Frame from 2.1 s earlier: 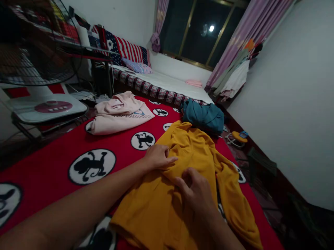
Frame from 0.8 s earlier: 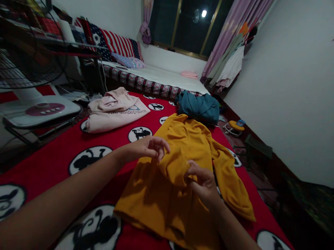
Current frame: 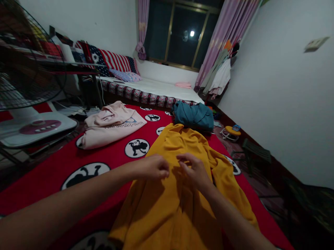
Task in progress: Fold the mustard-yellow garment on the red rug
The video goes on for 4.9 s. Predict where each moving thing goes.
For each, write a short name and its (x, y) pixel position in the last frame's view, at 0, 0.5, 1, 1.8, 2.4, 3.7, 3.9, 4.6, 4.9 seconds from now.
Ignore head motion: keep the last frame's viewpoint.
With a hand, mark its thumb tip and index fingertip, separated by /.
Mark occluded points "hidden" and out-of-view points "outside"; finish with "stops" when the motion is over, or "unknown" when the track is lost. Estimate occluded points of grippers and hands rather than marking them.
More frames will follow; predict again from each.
mustard-yellow long-sleeved garment: (177, 187) (182, 171) (178, 166) (181, 164) (181, 165) (182, 165) (182, 165) (174, 177) (177, 182)
left hand: (165, 176)/(167, 179) (179, 153)/(179, 146) (175, 137)/(173, 128) (178, 142)/(182, 140) (174, 137)/(175, 136) (176, 139)/(181, 138) (176, 140)/(177, 135) (181, 149)/(175, 135) (180, 146)/(176, 136)

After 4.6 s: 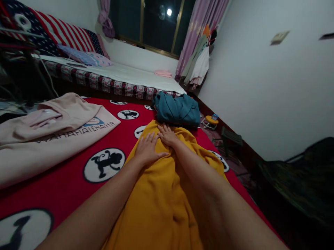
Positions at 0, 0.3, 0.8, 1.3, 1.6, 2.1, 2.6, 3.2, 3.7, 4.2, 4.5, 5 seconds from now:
mustard-yellow long-sleeved garment: (162, 187) (166, 195) (167, 201) (170, 216) outside (163, 207) (161, 205) (164, 206) (160, 204) (159, 200) (158, 203) (157, 210)
left hand: (168, 153)/(159, 135) (166, 150)/(161, 137) (168, 173)/(169, 158) (172, 186)/(177, 182) (167, 189)/(168, 186) (152, 166)/(155, 160) (143, 175)/(134, 172) (143, 170)/(147, 158) (160, 145)/(162, 147) (151, 159)/(160, 146) (155, 145)/(153, 147) (153, 106)/(152, 104)
right hand: (159, 133)/(159, 126) (180, 162)/(173, 152) (228, 216)/(227, 200) (280, 150)/(267, 148) (198, 247)/(186, 212) outside/(209, 224) outside/(197, 231) outside/(207, 239) outside/(201, 241) outside/(196, 238) outside/(199, 241) outside

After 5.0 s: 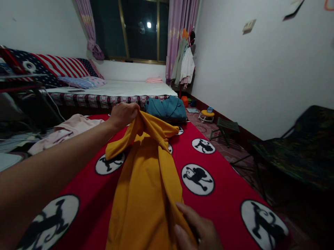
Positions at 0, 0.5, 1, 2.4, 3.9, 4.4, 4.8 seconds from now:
mustard-yellow long-sleeved garment: (148, 181) (147, 176) (147, 166) (155, 174) (153, 165) (143, 172) (146, 178)
left hand: (137, 110)/(137, 109) (150, 142)/(151, 141) (171, 209)/(170, 192) (143, 166)/(142, 156) (139, 162)/(141, 153) (123, 158)/(121, 152) (125, 159)/(124, 152)
right hand: (169, 230)/(168, 206) (142, 241)/(144, 237) (171, 137)/(176, 128) (214, 133)/(215, 129) (139, 124)/(142, 124) (126, 140)/(126, 135) (171, 166)/(180, 171)

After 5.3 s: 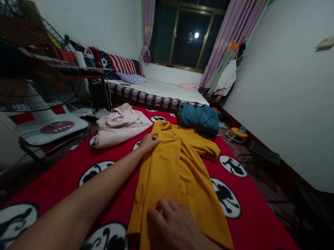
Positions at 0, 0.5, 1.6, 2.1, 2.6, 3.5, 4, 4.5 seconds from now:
mustard-yellow long-sleeved garment: (172, 177) (171, 173) (173, 162) (176, 155) (172, 163) (178, 167) stops
left hand: (160, 140)/(158, 135) (160, 128)/(161, 124) (164, 117)/(163, 118) (163, 122)/(161, 117) (173, 150)/(173, 137) (178, 165)/(181, 161) (177, 162)/(181, 159) (177, 162)/(181, 160)
right hand: (148, 248)/(153, 219) (144, 229)/(143, 222) unknown

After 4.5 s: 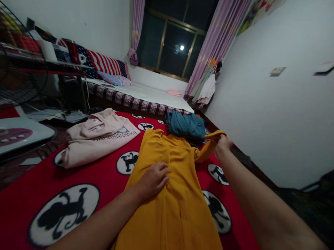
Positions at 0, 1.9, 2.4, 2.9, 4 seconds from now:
mustard-yellow long-sleeved garment: (171, 184) (158, 176) (156, 179) (157, 179) (152, 178)
left hand: (169, 177)/(172, 174) (177, 125)/(175, 127) (155, 159)/(156, 153) (151, 127)/(151, 126) (144, 150)/(147, 147)

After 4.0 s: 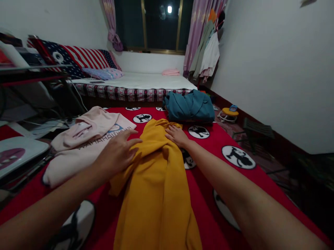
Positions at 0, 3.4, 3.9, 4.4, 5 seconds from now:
mustard-yellow long-sleeved garment: (156, 177) (158, 192) (164, 189) (163, 174) (164, 173)
left hand: (136, 149)/(142, 144) outside/(191, 242) (162, 157)/(167, 148) (171, 171)/(175, 152) (179, 172)/(179, 159)
right hand: (165, 134)/(165, 129) (169, 145)/(171, 153) unknown

